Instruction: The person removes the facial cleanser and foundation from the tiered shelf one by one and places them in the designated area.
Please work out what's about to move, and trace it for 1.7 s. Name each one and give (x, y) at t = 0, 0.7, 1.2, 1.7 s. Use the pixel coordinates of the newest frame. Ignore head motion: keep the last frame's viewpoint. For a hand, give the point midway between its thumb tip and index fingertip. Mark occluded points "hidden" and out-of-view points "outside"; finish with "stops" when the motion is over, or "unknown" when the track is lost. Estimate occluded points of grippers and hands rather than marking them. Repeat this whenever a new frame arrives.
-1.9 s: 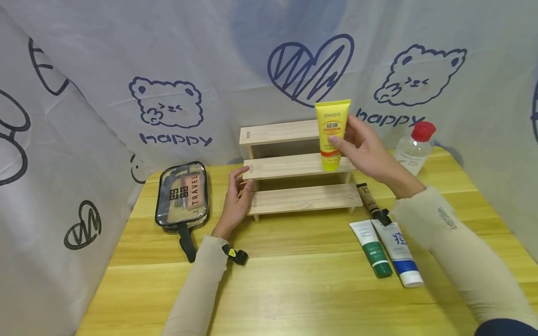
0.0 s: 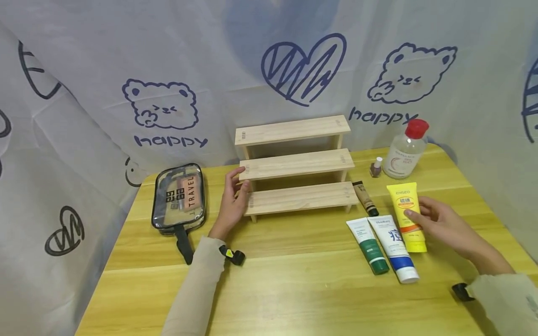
yellow facial cleanser tube: (408, 217) (412, 230) (415, 236) (416, 243)
right hand: (399, 202) (401, 215) (407, 218) (408, 224)

